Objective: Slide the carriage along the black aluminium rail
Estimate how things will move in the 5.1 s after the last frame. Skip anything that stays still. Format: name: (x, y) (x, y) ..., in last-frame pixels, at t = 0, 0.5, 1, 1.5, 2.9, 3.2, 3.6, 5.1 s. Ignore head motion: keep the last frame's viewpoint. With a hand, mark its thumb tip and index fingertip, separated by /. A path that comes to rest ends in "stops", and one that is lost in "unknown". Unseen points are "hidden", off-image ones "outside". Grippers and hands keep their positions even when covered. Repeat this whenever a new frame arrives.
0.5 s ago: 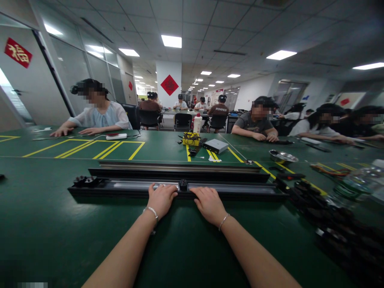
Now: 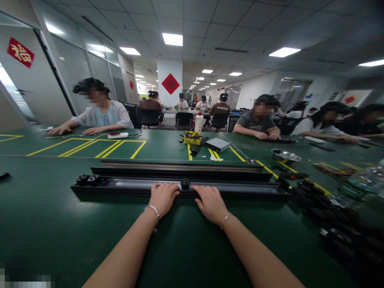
right hand: (197, 199)/(192, 188) (196, 200)/(192, 189) (196, 200)/(193, 189) (197, 200)/(193, 189) (199, 199)/(195, 191) (199, 199)/(195, 191) (199, 199)/(195, 191) (199, 195)/(199, 192)

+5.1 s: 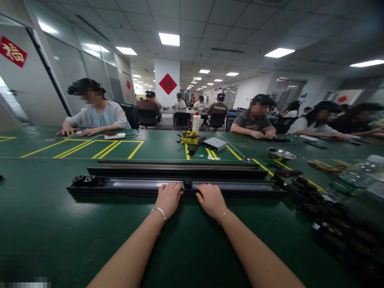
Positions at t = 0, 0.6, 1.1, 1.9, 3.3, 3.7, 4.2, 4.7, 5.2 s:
left hand: (181, 192)/(182, 191) (181, 192)/(183, 191) (182, 192)/(185, 190) (181, 192)/(185, 190) (188, 192)/(186, 191) stops

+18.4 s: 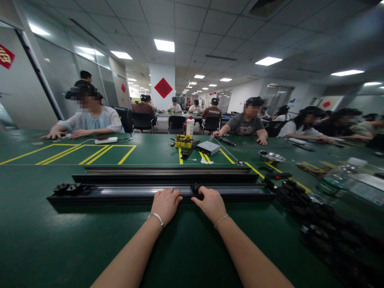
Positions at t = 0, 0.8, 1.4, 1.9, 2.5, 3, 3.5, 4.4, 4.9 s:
right hand: (194, 199)/(199, 196) (195, 198)/(201, 196) (197, 198)/(201, 196) (197, 198)/(202, 196) (198, 197)/(203, 196) (198, 197)/(203, 196) (198, 198)/(204, 196) (200, 194)/(204, 191) (198, 190)/(199, 183)

